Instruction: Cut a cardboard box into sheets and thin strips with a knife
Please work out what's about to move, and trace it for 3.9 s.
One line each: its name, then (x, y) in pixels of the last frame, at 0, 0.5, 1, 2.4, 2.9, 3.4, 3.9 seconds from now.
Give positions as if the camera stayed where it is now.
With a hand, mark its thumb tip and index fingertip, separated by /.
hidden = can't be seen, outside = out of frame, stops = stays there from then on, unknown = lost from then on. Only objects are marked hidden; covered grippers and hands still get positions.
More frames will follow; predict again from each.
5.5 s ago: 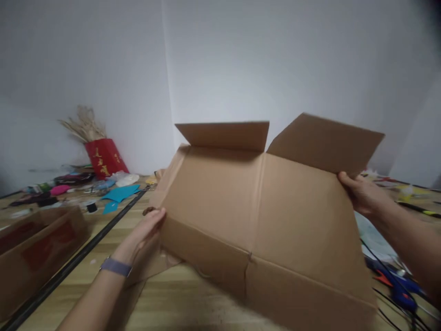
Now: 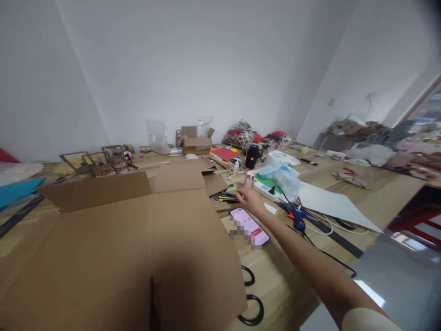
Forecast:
flattened cardboard box: (138, 244) (141, 256) (145, 274) stops
black and yellow utility knife: (226, 198) (223, 198) (236, 188) (252, 261) (233, 292) (211, 271) (208, 301)
right hand: (232, 202)/(232, 196) (228, 203)/(227, 198) (237, 193)/(237, 191) (249, 266)/(251, 263) (205, 271)/(208, 279) (205, 264)/(202, 265) (207, 308)/(198, 280)

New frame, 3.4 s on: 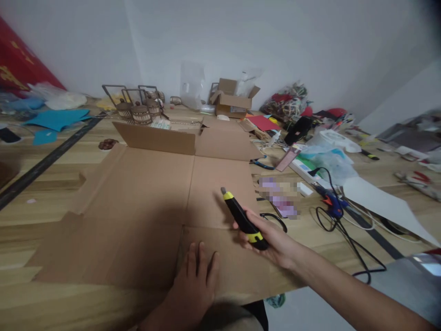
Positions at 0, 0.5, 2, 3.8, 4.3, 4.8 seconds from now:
black and yellow utility knife: (245, 221) (239, 241) (250, 230) (199, 230) (208, 231) (218, 232)
left hand: (203, 278)/(215, 255) (212, 277)/(217, 257) (212, 275)/(217, 257) (219, 301)/(212, 249) (218, 303)/(211, 247) (216, 309)/(211, 249)
right hand: (242, 214)/(233, 214) (241, 246)/(227, 224) (251, 231)/(245, 223) (204, 232)/(199, 239) (223, 227)/(212, 228) (233, 228)/(221, 228)

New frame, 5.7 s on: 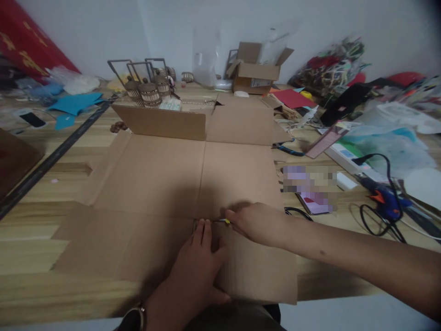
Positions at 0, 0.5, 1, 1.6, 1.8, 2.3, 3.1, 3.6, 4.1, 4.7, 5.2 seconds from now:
black and yellow utility knife: (231, 222) (226, 223) (236, 225) (255, 228) (262, 229) (280, 232) (330, 238) (316, 226) (272, 231) (292, 233) (322, 242)
black scissors: (298, 214) (298, 214) (298, 214) (298, 214) (298, 214) (298, 214) (315, 233) (327, 209) (331, 214) stops
left hand: (226, 308)/(221, 244) (225, 305)/(219, 232) (217, 300)/(216, 233) (218, 297)/(216, 234) (217, 297)/(214, 235) (215, 293)/(213, 234) (211, 287)/(208, 233) (219, 293)/(219, 233) (242, 312)/(244, 239) (235, 304)/(240, 241) (241, 303)/(240, 240)
right hand: (234, 224)/(230, 220) (240, 220)/(232, 222) (252, 221)/(241, 223) (273, 224)/(255, 223) (280, 226)/(262, 225) (301, 229)/(279, 226) (330, 245)/(332, 245) (309, 231)/(301, 221) (273, 233)/(264, 225) (307, 229)/(286, 228) (318, 239)/(313, 240)

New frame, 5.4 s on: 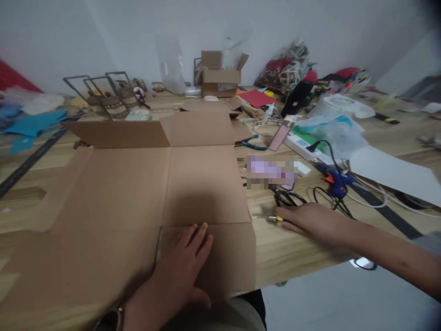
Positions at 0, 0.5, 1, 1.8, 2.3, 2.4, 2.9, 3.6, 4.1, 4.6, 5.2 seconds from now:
flattened cardboard box: (153, 202) (153, 202) (153, 202) (153, 202) (153, 202) (153, 202) (153, 202) (153, 202) (136, 187) (152, 189) (152, 189)
black and yellow utility knife: (283, 221) (189, 222) (182, 224) (200, 225) (233, 226) (229, 222) (205, 223) (277, 258) (287, 217) (315, 281) (316, 308)
rectangular cardboard flap: hidden hidden hidden hidden hidden hidden hidden (212, 257) (296, 143) (208, 106) (208, 106)
left hand: (208, 305)/(213, 239) (208, 300)/(197, 243) (209, 304)/(198, 244) (204, 302)/(198, 246) (195, 296)/(196, 248) (195, 298)/(195, 248) (193, 299)/(195, 247) (174, 282)/(187, 246) (172, 218)/(185, 195) (184, 229)/(205, 215) (192, 234)/(202, 222)
right hand: (276, 222)/(277, 224) (188, 225)/(191, 221) (182, 226)/(184, 223) (212, 220)/(205, 221) (231, 227)/(229, 223) (226, 224)/(223, 218) (213, 221)/(211, 222) (247, 240)/(262, 236) (253, 225)/(258, 221) (289, 229)/(293, 234) (316, 315)/(293, 276)

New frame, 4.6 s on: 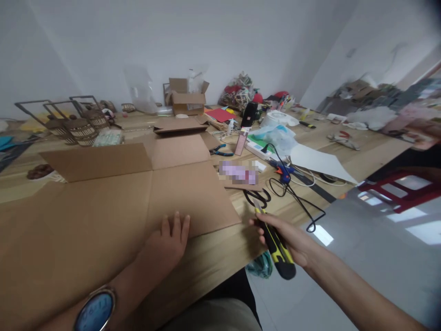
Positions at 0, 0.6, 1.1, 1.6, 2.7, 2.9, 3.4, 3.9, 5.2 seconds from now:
black and yellow utility knife: (275, 245) (278, 264) (285, 257) (261, 219) (262, 220) (261, 221) (260, 224) (260, 233) (259, 228)
left hand: (170, 235)/(188, 219) (178, 242)/(187, 228) (209, 210)/(206, 213) (233, 199)/(224, 200) (231, 191)/(221, 196) (230, 192)/(222, 196) (207, 219)/(216, 203) (204, 220)/(212, 205) (207, 217)/(214, 203)
right hand: (254, 211)/(257, 215) (277, 267)/(262, 248) (284, 247)/(283, 267) (269, 231)/(255, 214) (268, 226)/(252, 214) (269, 229)/(251, 215) (269, 231)/(251, 215) (264, 238)/(253, 221) (262, 235)/(251, 218)

